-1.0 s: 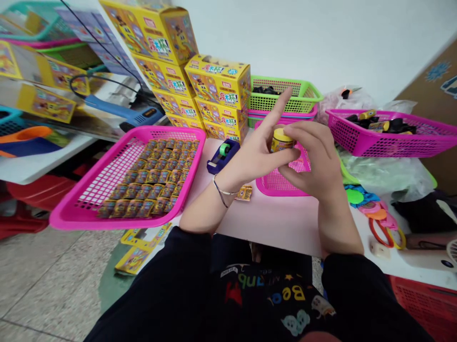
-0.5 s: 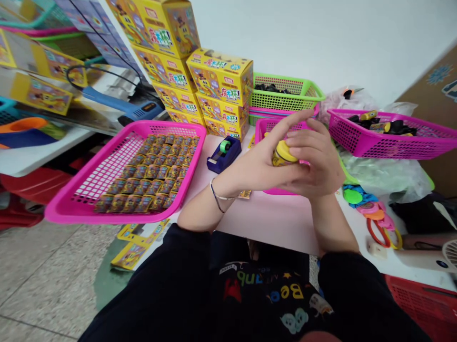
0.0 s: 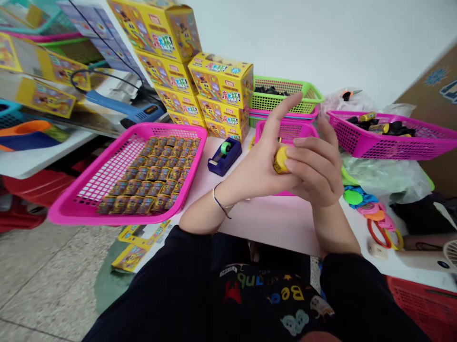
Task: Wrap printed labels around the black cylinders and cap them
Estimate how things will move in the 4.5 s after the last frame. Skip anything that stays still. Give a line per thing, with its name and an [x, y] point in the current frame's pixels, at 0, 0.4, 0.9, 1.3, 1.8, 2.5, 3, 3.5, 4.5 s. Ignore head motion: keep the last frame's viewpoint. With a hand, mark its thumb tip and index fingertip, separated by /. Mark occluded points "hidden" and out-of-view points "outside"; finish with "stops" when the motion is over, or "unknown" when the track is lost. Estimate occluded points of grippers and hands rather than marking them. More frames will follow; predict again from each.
labeled cylinder with yellow cap: [283, 159] [287, 157] [197, 188] [168, 192] hidden hidden hidden hidden hidden
black cylinder with yellow cap: hidden hidden [263, 144] [263, 144] [270, 143] [293, 135] [332, 141] [357, 130] [308, 157]
yellow printed label sleeve: [242, 192] [242, 192] [242, 192] [242, 192] [242, 192] [244, 190] [293, 156] [313, 145] [296, 158]
left hand: [302, 168]/[306, 98] [305, 165]/[298, 101] [221, 199]/[203, 181] [181, 196]/[176, 184] [185, 184]/[191, 179] [241, 196]/[241, 202] [298, 157]/[286, 166] [304, 138]/[314, 131] [307, 168]/[317, 149]
right hand: [285, 175]/[275, 163] [284, 165]/[277, 156] [246, 194]/[242, 173] [274, 154]/[273, 156] [264, 153]/[265, 146] [291, 139]/[288, 122] [326, 148]/[341, 118] [361, 142]/[367, 107] [307, 172]/[327, 141]

